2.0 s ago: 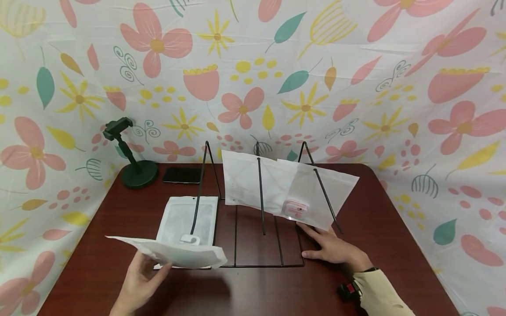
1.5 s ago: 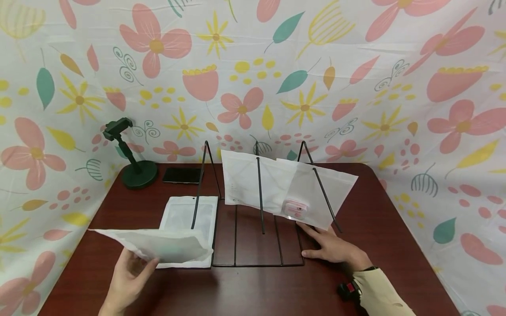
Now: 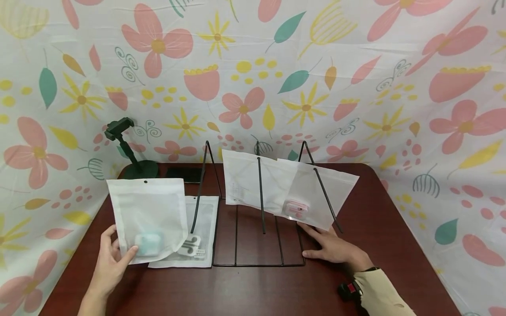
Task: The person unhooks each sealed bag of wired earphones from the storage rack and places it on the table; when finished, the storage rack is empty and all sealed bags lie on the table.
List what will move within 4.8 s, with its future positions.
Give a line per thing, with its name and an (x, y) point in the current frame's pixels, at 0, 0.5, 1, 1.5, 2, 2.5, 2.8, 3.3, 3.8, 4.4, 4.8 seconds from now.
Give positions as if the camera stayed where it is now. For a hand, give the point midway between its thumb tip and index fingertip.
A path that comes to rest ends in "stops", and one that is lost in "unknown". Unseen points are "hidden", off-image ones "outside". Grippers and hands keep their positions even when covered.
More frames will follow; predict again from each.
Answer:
sealed bag with teal earphones: (149, 219) (153, 221) (154, 226) (150, 228) (153, 230) (154, 231) (155, 233) (155, 234) (155, 233) (150, 232) (150, 232)
left hand: (138, 235) (137, 234) (139, 236) (137, 239) (140, 242) (140, 244) (141, 246) (142, 248) (148, 240) (179, 219) (194, 210)

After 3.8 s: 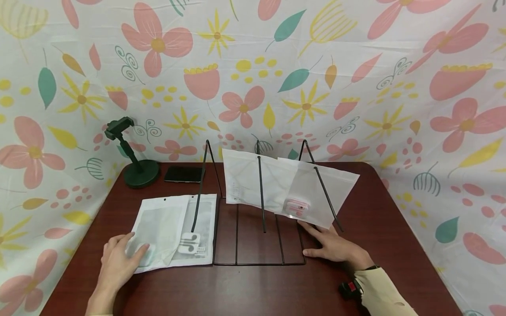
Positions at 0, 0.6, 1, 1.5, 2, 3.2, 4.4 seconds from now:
left hand: (148, 239) (179, 218) (194, 209) (208, 203) (221, 197) (236, 186) (246, 183)

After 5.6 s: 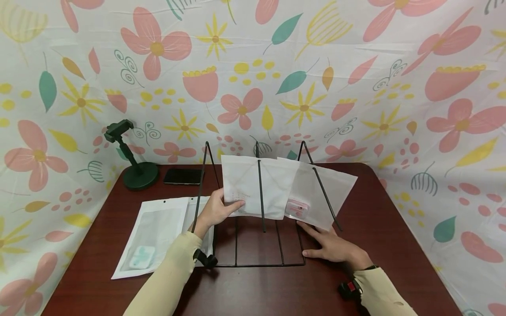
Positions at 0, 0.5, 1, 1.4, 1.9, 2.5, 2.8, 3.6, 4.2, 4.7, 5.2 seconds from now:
sealed white opaque earphone bag: (258, 187) (257, 190) (258, 194) (258, 198) (258, 203) (259, 207) (259, 209) (260, 217) (260, 226) (260, 232) (261, 236)
left hand: (252, 198) (252, 201) (252, 205) (253, 209) (253, 214) (253, 218) (253, 220) (253, 230) (254, 235) (253, 240) (254, 245)

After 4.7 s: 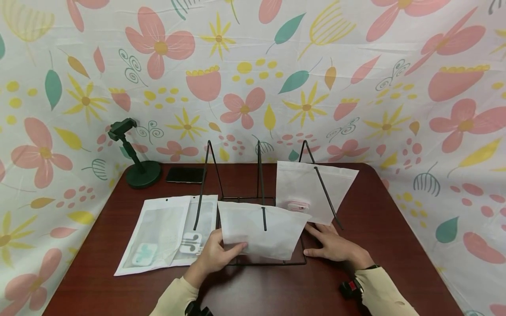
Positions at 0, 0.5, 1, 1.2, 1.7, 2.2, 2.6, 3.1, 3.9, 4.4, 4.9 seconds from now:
sealed white opaque earphone bag: (262, 231) (263, 235) (265, 241) (265, 243) (264, 247) (264, 251) (266, 256) (253, 258) (209, 259) (178, 252) (155, 247)
left hand: (254, 239) (255, 243) (257, 249) (257, 251) (257, 255) (257, 260) (257, 262) (246, 264) (208, 264) (182, 259) (162, 254)

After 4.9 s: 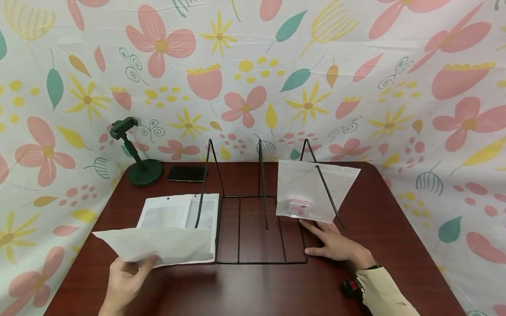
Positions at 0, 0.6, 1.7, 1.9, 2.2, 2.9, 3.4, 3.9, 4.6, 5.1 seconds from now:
sealed white opaque earphone bag: (157, 246) (133, 234) (125, 222) (128, 222) (130, 225) (134, 226) (134, 230) (136, 232) stops
left hand: (163, 252) (138, 247) (115, 234) (116, 232) (117, 232) (121, 230) (123, 234) stops

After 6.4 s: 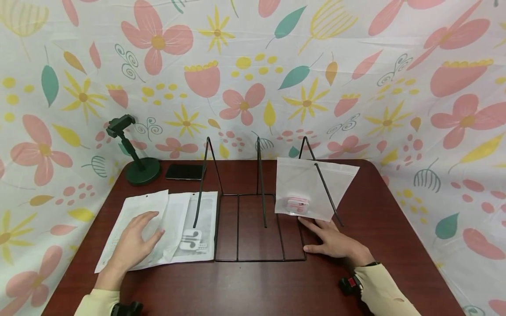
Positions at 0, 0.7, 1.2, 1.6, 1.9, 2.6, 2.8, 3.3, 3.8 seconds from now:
left hand: (169, 223) (205, 224) (232, 228) (247, 233) (252, 235) unknown

